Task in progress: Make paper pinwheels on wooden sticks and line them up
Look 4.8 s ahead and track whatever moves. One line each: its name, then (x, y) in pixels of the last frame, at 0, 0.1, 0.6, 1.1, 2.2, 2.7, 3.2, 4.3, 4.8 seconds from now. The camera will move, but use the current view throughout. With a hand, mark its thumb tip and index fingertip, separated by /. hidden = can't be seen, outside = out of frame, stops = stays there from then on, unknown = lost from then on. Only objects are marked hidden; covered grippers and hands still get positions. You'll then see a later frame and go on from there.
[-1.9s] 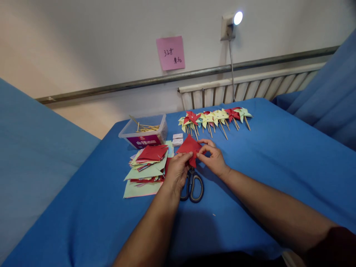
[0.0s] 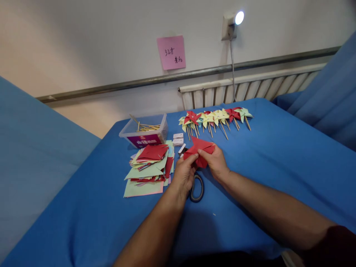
red paper pinwheel: (199, 152) (199, 152) (198, 152) (186, 148) (191, 151) (192, 152) (192, 153) (197, 158) (199, 151)
left hand: (200, 154)/(197, 151) (199, 154)/(196, 151) (199, 154)/(196, 154) (186, 150)/(183, 147) (193, 153)/(190, 152) (195, 154)/(193, 154) (195, 154)/(192, 155) (198, 160)/(194, 160) (197, 152)/(195, 153)
right hand: (198, 150)/(202, 146) (199, 150)/(202, 146) (199, 150)/(201, 146) (200, 157)/(196, 144) (196, 154)/(198, 157) (197, 153)/(200, 156) (196, 154)/(200, 158) (195, 156)/(197, 149) (201, 148)/(206, 145)

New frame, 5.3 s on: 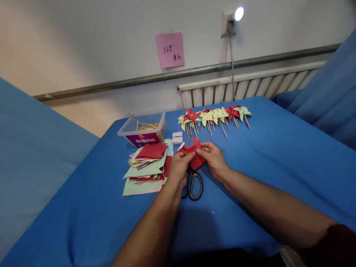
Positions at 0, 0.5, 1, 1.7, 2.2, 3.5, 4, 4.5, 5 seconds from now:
red paper pinwheel: (195, 154) (184, 149) (185, 150) (190, 151) (191, 151) (192, 152) (194, 158) (195, 153) (177, 145)
left hand: (198, 152)/(196, 152) (185, 149)/(183, 148) (186, 150)/(183, 146) (192, 153)/(190, 152) (194, 153)/(192, 152) (193, 154)/(191, 154) (196, 160)/(194, 160) (197, 155)/(193, 156) (178, 145)/(175, 148)
right hand: (196, 149)/(200, 146) (200, 157)/(194, 150) (195, 161)/(189, 159) (196, 154)/(198, 156) (197, 154)/(199, 157) (201, 146)/(200, 148) (194, 157)/(195, 148) (195, 151)/(199, 146) (195, 149)/(193, 149)

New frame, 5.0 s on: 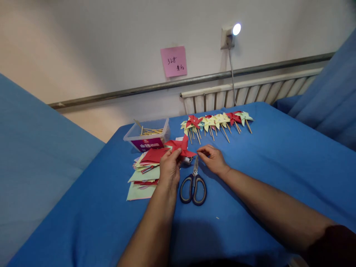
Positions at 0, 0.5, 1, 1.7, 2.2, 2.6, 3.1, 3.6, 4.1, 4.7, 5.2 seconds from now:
red paper pinwheel: (181, 148) (182, 148) (182, 149) (181, 150) (181, 149) (181, 149) (182, 149) (188, 149) (190, 150) (193, 151) (197, 152)
left hand: (182, 148)/(179, 151) (183, 149)/(179, 152) (183, 149)/(179, 151) (181, 149)/(178, 152) (181, 149)/(178, 151) (181, 149)/(178, 152) (184, 149)/(180, 151) (189, 149)/(186, 152) (191, 151)/(188, 154) (194, 152)/(192, 154) (201, 155)/(198, 158)
right hand: (199, 153)/(197, 153) (192, 156)/(193, 154) (189, 156)/(190, 155) (187, 154)/(188, 155) (190, 156)/(190, 155) (190, 153)/(190, 153) (205, 162)/(203, 162) (207, 158)/(205, 158) (206, 159)/(205, 160) (207, 149)/(206, 150) (203, 154)/(202, 155)

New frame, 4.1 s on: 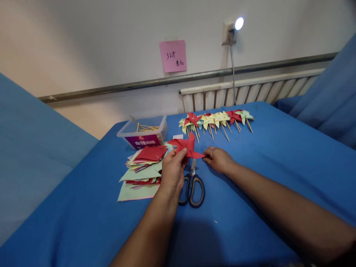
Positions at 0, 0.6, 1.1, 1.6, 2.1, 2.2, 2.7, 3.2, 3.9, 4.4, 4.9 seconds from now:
red paper pinwheel: (187, 148) (191, 149) (195, 151) (195, 150) (196, 151) (196, 151) (196, 150) (195, 151) (195, 151) (197, 151) (199, 150)
small metal thumbtack: hidden (203, 146) (200, 152) (200, 152) (200, 152) (200, 152) (200, 152) (200, 152) (199, 153) hidden hidden
left hand: (188, 149)/(185, 152) (192, 151)/(189, 153) (199, 153)/(195, 157) (200, 154)/(196, 156) (200, 154)/(195, 155) (200, 154)/(196, 156) (200, 154)/(197, 156) (200, 154)/(195, 152) (199, 154)/(197, 154) stops
right hand: (204, 159)/(204, 160) (205, 148)/(205, 148) (202, 153)/(201, 154) (202, 152)/(201, 154) (202, 152)/(201, 154) (202, 153)/(201, 154) (202, 153)/(201, 154) (202, 153)/(201, 154) (202, 153)/(201, 155) (201, 153)/(201, 156) (201, 153)/(204, 139)

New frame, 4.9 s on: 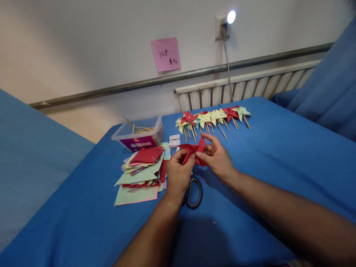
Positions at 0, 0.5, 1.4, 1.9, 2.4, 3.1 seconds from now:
left hand: (196, 155)/(194, 155) (197, 154)/(192, 154) (196, 154)/(192, 153) (196, 155)/(191, 151) (201, 160)/(200, 149) (191, 152)/(192, 151)
right hand: (196, 153)/(200, 138) (196, 154)/(197, 152) (199, 151)/(196, 153) (198, 153)/(199, 154) (202, 150)/(203, 154) (194, 165)/(188, 153)

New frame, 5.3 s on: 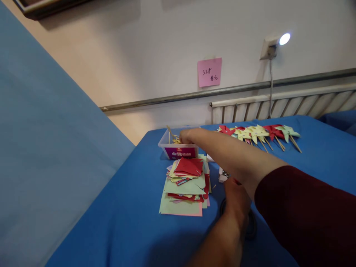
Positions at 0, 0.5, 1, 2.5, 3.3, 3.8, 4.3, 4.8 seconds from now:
red paper pinwheel: hidden (242, 181) hidden (248, 166) (247, 165) (246, 164) (249, 165) (252, 167)
wooden stick: hidden hidden (261, 170) (263, 196) (264, 196) (264, 198) (262, 198) (260, 198)

